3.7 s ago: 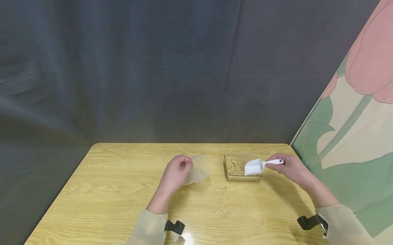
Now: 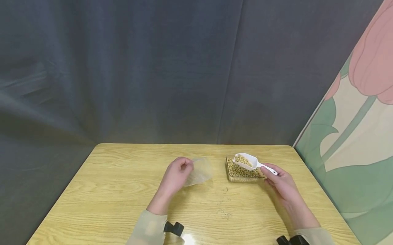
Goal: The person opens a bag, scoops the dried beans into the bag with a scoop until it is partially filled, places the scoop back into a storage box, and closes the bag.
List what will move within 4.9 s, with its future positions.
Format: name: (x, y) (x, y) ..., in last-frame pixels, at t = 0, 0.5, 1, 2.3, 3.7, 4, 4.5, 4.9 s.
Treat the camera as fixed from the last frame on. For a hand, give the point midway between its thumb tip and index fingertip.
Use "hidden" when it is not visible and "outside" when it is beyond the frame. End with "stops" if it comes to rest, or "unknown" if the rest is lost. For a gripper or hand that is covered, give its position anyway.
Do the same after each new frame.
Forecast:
white plastic scoop: (249, 162) (241, 161) (229, 164) (212, 166) (249, 162) (255, 164) stops
right hand: (266, 168) (258, 165) (246, 168) (224, 168) (264, 163) (269, 165) (272, 165) (269, 165)

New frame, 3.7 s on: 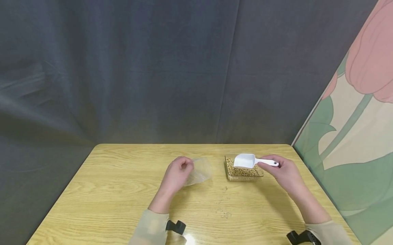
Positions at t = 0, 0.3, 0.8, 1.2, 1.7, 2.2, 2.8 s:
white plastic scoop: (248, 161) (254, 163) (257, 163) (255, 164) (252, 164) (247, 166) (245, 166)
right hand: (263, 162) (268, 164) (271, 164) (267, 164) (263, 164) (257, 166) (255, 167)

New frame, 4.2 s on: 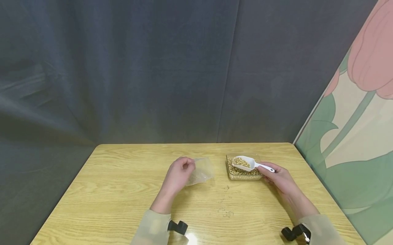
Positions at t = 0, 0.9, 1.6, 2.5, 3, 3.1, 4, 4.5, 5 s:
white plastic scoop: (247, 164) (250, 161) (232, 163) (213, 168) (213, 166) (213, 166) (245, 160) (259, 159) (264, 161)
right hand: (262, 166) (267, 164) (249, 165) (227, 168) (225, 168) (225, 167) (260, 160) (273, 159) (276, 159)

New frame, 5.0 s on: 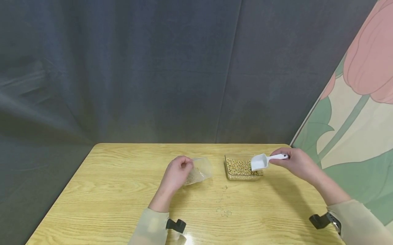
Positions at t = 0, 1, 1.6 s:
white plastic scoop: (262, 161) (258, 164) (255, 167)
right hand: (274, 160) (267, 162) (265, 166)

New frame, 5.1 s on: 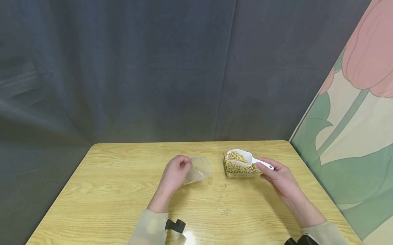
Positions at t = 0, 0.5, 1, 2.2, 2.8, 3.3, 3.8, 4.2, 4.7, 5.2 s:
white plastic scoop: (244, 159) (227, 163) (214, 167) (216, 163) (239, 159) (250, 157) (253, 158) (254, 160) (251, 162) (247, 163)
right hand: (261, 162) (243, 166) (229, 167) (230, 164) (255, 159) (265, 158) (266, 158) (266, 160) (263, 161) (258, 163)

